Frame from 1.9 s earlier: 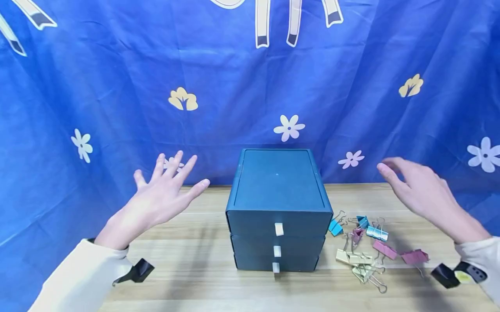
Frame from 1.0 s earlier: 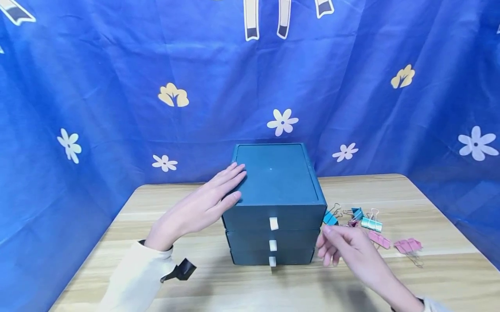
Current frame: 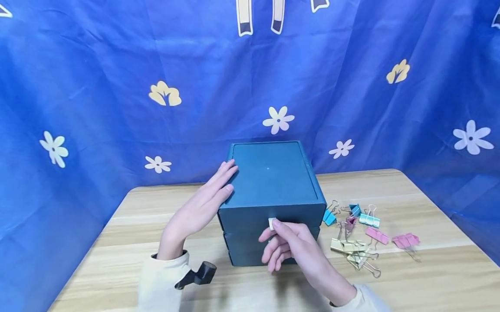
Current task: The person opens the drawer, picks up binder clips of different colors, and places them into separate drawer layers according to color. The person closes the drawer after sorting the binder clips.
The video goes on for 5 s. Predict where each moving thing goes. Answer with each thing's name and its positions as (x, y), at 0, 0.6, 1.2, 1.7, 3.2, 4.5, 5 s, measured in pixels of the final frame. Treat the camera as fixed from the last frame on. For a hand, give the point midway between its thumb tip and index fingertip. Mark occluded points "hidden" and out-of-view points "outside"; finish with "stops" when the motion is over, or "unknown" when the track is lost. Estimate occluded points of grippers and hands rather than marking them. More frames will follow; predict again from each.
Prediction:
teal drawer with white pull tab: (272, 219) (273, 223) (279, 233) (281, 242) (284, 241) stops
pale yellow binder clip: (355, 247) (355, 247) (355, 247) (355, 247) (355, 247) (352, 228) (347, 209)
right hand: (253, 232) (256, 242) (264, 265) (268, 293) (313, 302) (346, 220) (349, 203)

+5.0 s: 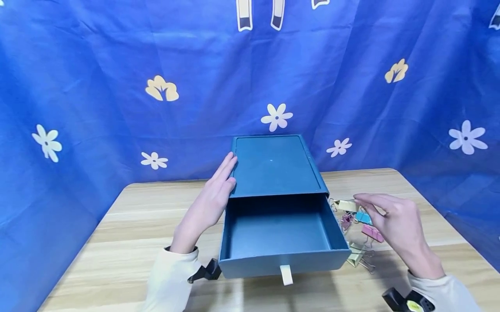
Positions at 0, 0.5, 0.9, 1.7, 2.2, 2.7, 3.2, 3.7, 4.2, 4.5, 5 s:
pale yellow binder clip: (346, 206) (347, 205) (345, 205) (320, 210) (283, 235) (270, 236) (260, 237) (249, 250) stops
right hand: (348, 200) (350, 201) (351, 199) (328, 204) (275, 226) unknown

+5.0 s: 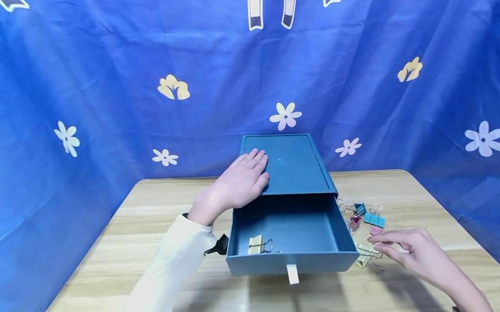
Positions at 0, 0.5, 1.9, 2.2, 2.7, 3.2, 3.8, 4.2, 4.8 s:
pale yellow binder clip: (365, 256) (365, 256) (368, 267) stops
right hand: (362, 248) (367, 263) stops

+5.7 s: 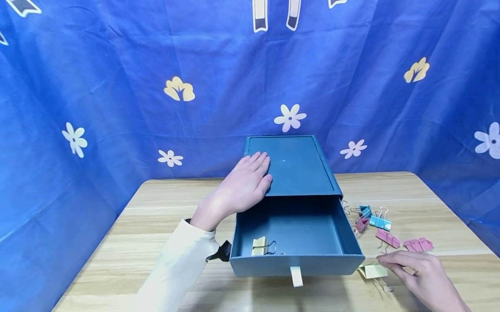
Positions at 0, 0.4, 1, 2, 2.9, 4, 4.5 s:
pale yellow binder clip: (373, 271) (374, 271) (374, 265) (370, 232) (365, 210) (304, 244) (286, 244)
right hand: (371, 265) (372, 265) (372, 261) (375, 227) (383, 207) (302, 231) (292, 243)

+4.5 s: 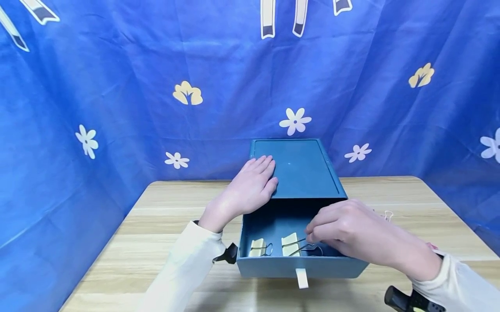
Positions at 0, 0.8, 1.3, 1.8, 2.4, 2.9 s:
right hand: (298, 243) (298, 244) (295, 239) (332, 223) (354, 225) (345, 240)

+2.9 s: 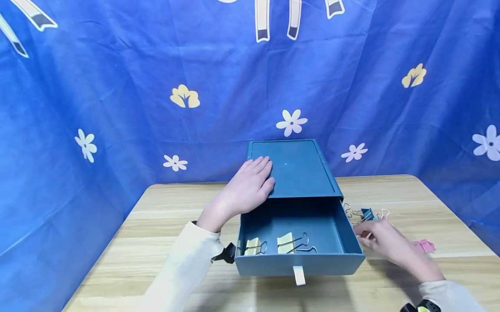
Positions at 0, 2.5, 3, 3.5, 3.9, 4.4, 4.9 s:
pale yellow binder clip: hidden hidden (371, 238) (362, 218) (361, 209) (356, 205) (359, 198)
right hand: (342, 239) (337, 237) (351, 228) (358, 205) (358, 194) (354, 185) (353, 175)

